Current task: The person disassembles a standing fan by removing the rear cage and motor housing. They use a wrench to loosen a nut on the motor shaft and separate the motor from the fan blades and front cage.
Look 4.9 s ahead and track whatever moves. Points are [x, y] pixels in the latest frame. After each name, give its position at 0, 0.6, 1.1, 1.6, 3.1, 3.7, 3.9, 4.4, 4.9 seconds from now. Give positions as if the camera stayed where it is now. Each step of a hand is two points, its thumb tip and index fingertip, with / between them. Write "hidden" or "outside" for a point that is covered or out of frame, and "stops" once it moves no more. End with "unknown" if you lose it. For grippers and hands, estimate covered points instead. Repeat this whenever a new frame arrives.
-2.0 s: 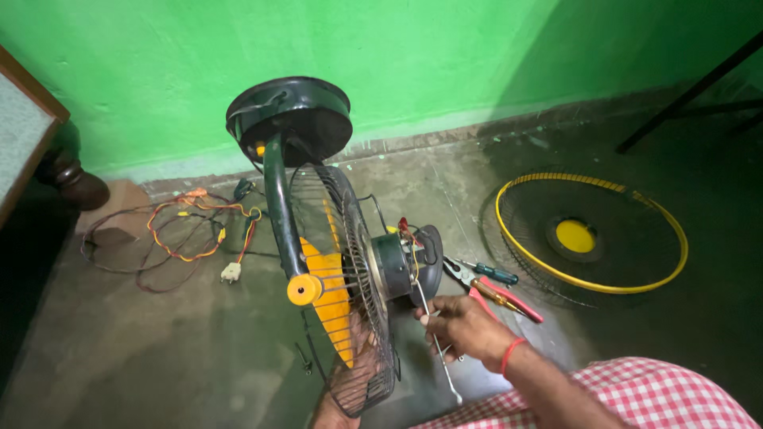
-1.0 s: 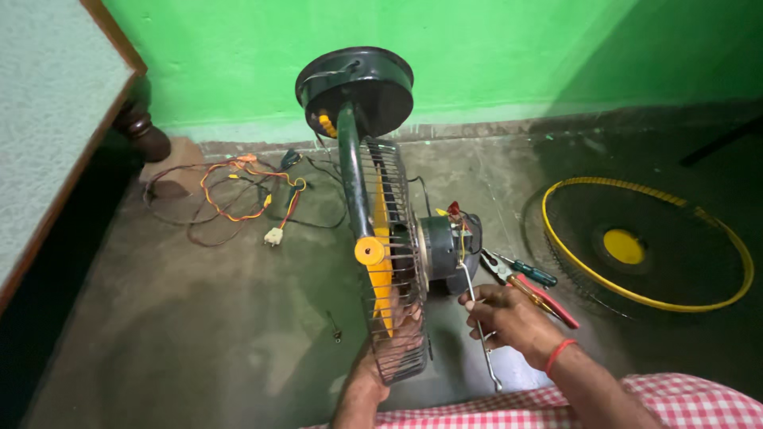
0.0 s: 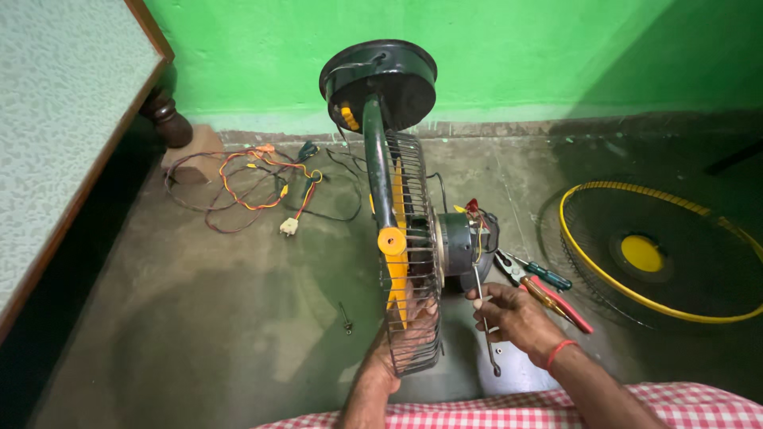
silver ring wrench: [485, 321] [489, 328] [497, 326] [497, 324] [495, 327] [501, 326] [500, 328] [490, 319] [488, 316]
left hand: [429, 316]/[429, 303] [430, 311]/[429, 304] [431, 313]/[428, 295] [427, 313]/[413, 288] [434, 310]/[410, 287] [436, 310]/[422, 286] [439, 311]/[422, 285] [432, 308]/[433, 301] [431, 305]/[423, 288]
right hand: [479, 306]/[470, 301] [479, 308]/[469, 304] [482, 297]/[479, 309] [487, 306]/[480, 307] [480, 298]/[479, 308] [483, 296]/[485, 309] [483, 299]/[481, 311] [483, 309]/[474, 301] [484, 305]/[474, 297]

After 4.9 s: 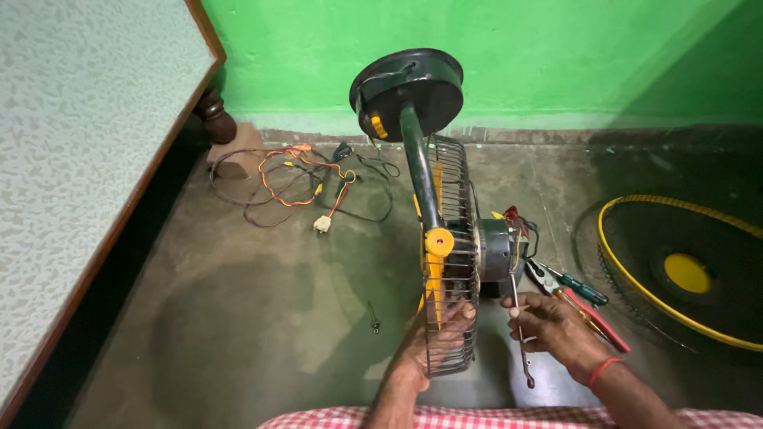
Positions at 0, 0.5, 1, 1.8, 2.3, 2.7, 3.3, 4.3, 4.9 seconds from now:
black and yellow table fan: [447, 217] [449, 217] [447, 218] [439, 223] [425, 224] stops
left hand: [463, 312]/[454, 295] [470, 318]/[452, 293] [469, 319]/[452, 294] [455, 320]/[449, 312] [437, 330]/[436, 313] stops

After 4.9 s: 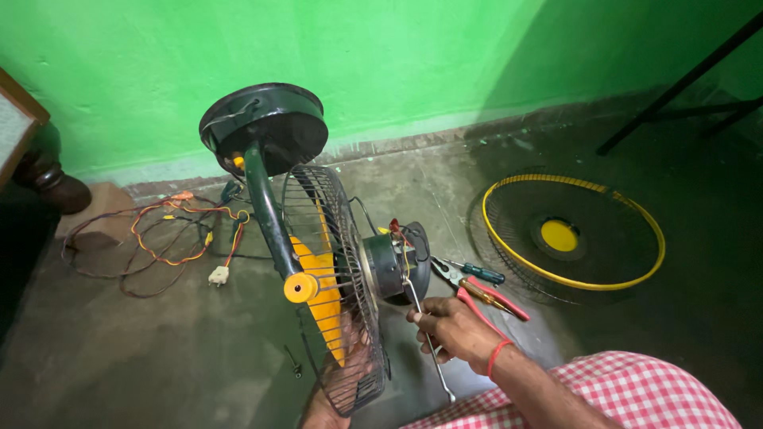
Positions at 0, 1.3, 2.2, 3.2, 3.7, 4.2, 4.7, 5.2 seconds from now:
black and yellow table fan: [323, 247] [329, 248] [339, 240] stops
silver ring wrench: [428, 340] [429, 340] [430, 336] [431, 339] [436, 339] [439, 333] stops
left hand: [362, 348]/[356, 330] [362, 351]/[365, 333] [362, 343]/[362, 317] [374, 338]/[369, 320] [373, 339]/[366, 316] [372, 341]/[367, 314] [371, 340]/[365, 313] [373, 340]/[363, 309]
right hand: [414, 318]/[410, 326] [417, 324]/[409, 323] [420, 322]/[410, 318] [416, 314]/[405, 320] [416, 313]/[407, 319] [418, 301]/[409, 314] [422, 297]/[410, 310] [419, 301]/[415, 310]

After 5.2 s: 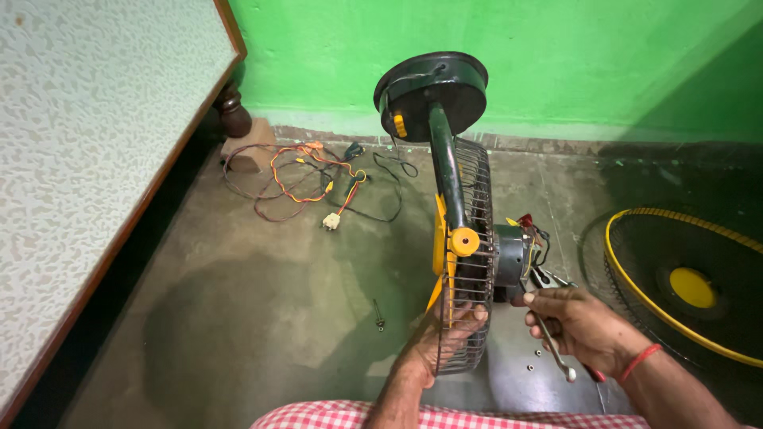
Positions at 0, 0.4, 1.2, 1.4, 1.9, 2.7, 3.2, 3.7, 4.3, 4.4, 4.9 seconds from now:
silver ring wrench: [546, 331] [550, 332] [533, 340] [531, 338] [526, 334] [521, 338] [527, 342] [525, 344] [523, 342] [525, 343] [531, 342]
right hand: [531, 299]/[521, 306] [534, 298]/[519, 304] [525, 319]/[514, 311] [525, 320]/[514, 311] [522, 321]/[513, 311] [518, 321]/[508, 314] [520, 319]/[509, 316] [513, 312]/[508, 322] [512, 311]/[508, 319] [513, 312]/[508, 317] [520, 311]/[511, 317]

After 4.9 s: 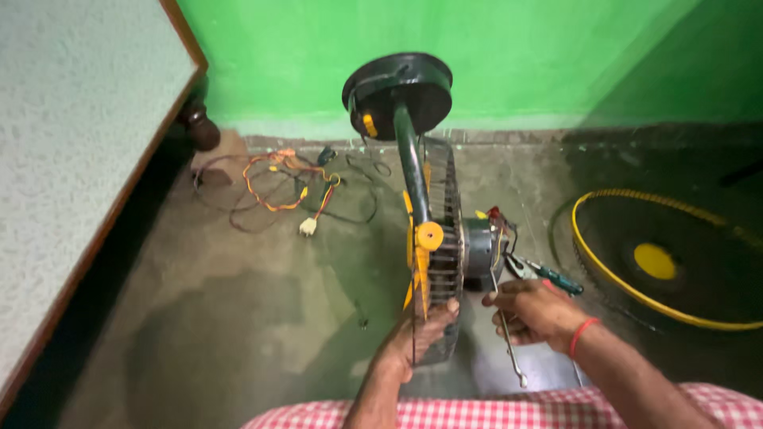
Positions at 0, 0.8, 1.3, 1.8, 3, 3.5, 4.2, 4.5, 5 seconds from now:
left hand: [452, 312]/[433, 292] [456, 308]/[449, 290] [456, 309]/[448, 287] [452, 308]/[442, 285] [445, 307]/[438, 289] [448, 309]/[436, 286] [448, 308]/[437, 287] [449, 312]/[444, 291] [446, 308]/[432, 283]

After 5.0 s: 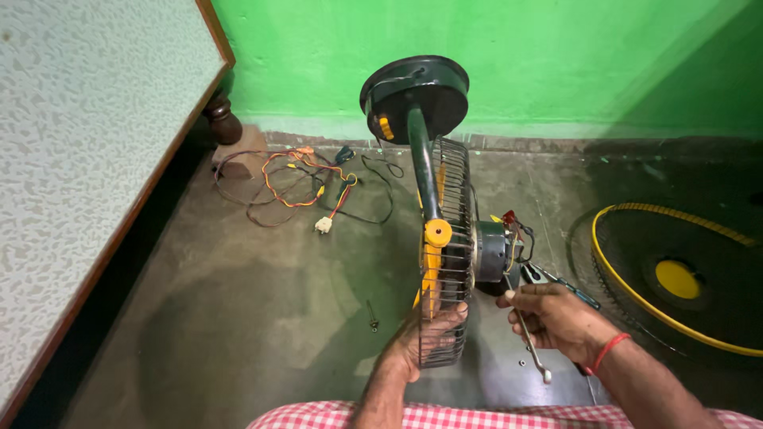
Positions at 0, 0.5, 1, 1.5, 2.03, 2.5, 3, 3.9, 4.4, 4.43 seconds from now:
black and yellow table fan: [445, 214] [452, 223] [431, 222] [438, 226] [447, 223] stops
silver ring wrench: [526, 330] [505, 337] [511, 337] [521, 273] [505, 264] [504, 265] [519, 284] [515, 335] stops
left hand: [462, 314]/[448, 289] [466, 320]/[454, 297] [446, 320]/[441, 295] [454, 323]/[450, 315] [452, 328]/[457, 323] [446, 257]/[404, 214] [460, 229]/[426, 200] [446, 228]/[419, 200] [448, 227]/[413, 196] [448, 227]/[413, 196]
right hand: [511, 297]/[501, 308] [507, 306]/[492, 312] [513, 309]/[503, 313] [491, 256]/[496, 235] [468, 253]/[480, 236] [469, 250]/[478, 234] [517, 254]/[493, 250] [508, 301]/[495, 298] [501, 299]/[490, 295] [501, 299]/[490, 296]

